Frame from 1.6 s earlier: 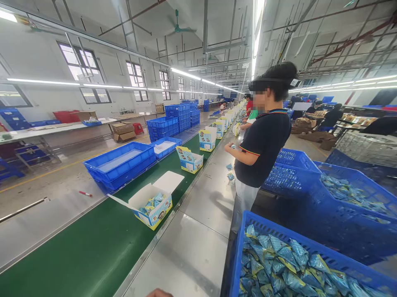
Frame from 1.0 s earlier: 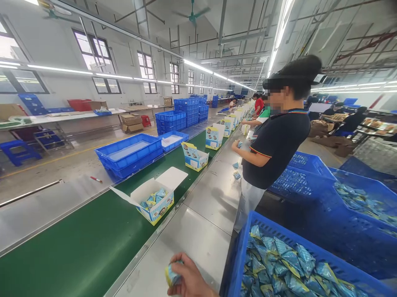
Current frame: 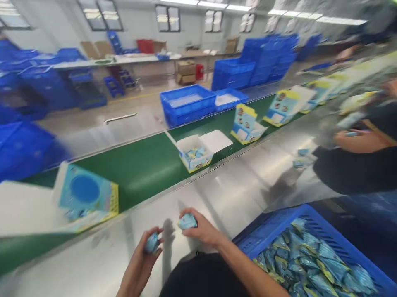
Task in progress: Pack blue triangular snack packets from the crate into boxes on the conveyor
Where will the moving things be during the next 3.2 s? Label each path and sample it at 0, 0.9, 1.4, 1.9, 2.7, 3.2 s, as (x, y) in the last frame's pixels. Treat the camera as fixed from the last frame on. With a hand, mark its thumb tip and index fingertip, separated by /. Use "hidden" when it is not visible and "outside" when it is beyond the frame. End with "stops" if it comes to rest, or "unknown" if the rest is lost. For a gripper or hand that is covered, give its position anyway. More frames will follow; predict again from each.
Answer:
blue triangular snack packet: (151, 243) (166, 250) (158, 242) (154, 245) (170, 237) (195, 244)
blue triangular snack packet: (187, 222) (192, 230) (197, 223) (196, 225) (205, 245) (211, 256)
left hand: (151, 231)/(157, 230) (173, 244)/(172, 237) (172, 240)/(166, 235) (163, 240)/(156, 238) (179, 236)/(173, 233) (199, 243)/(193, 226)
right hand: (180, 240)/(180, 220) (191, 236)/(189, 223) (195, 228)/(193, 217) (196, 228)/(193, 217) (198, 230)/(198, 239) (202, 236)/(192, 237)

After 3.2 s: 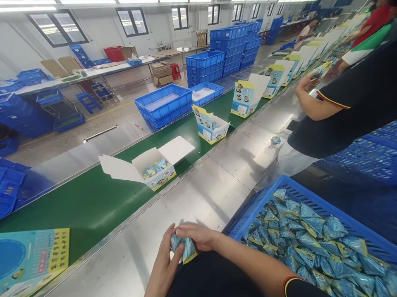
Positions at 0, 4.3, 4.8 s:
left hand: (179, 240)/(176, 226) (181, 261)/(183, 246) (187, 257)/(188, 245)

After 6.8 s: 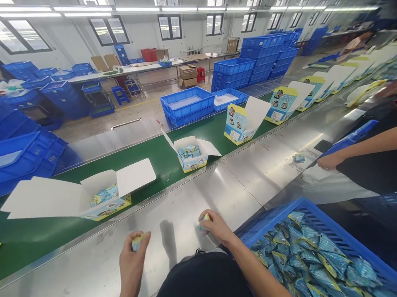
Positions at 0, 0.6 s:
blue triangular snack packet: (136, 243) (149, 243)
left hand: (151, 230)/(145, 237) (160, 230)/(156, 237)

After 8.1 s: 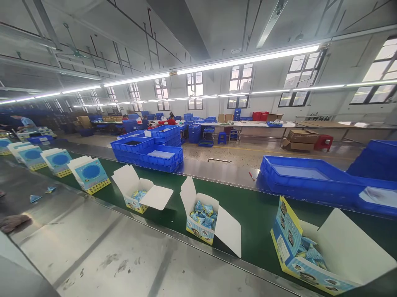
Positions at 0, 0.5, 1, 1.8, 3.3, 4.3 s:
blue triangular snack packet: hidden hidden outside (217, 279) (209, 262) outside

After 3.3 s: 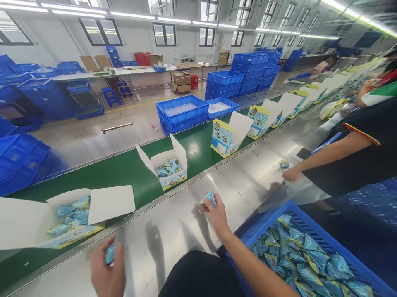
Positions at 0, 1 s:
blue triangular snack packet: (111, 253) (166, 234)
blue triangular snack packet: (210, 200) (205, 209)
left hand: (129, 243)/(125, 237) (174, 228)/(169, 218)
right hand: (201, 203)/(202, 199) (198, 209)/(199, 209)

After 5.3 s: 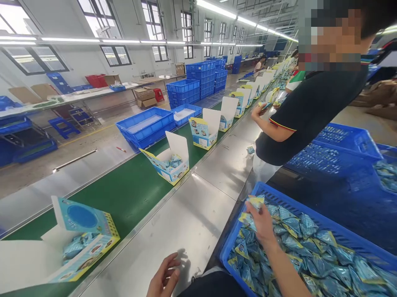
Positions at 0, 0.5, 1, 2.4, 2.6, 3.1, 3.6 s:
blue triangular snack packet: (256, 203) (179, 224) (162, 277) (138, 281) (136, 280) (136, 270) hidden
blue triangular snack packet: (249, 221) (186, 245) (182, 292) hidden (182, 223) (175, 246) (183, 244)
left hand: (175, 264)/(176, 254) (156, 272)/(155, 259) (165, 272)/(160, 257) (132, 273)/(130, 267) (136, 271)/(130, 265) (145, 265)/(130, 254) (181, 264)/(177, 237)
right hand: (251, 199)/(254, 201) (170, 234)/(173, 225) (167, 289)/(168, 280) unknown

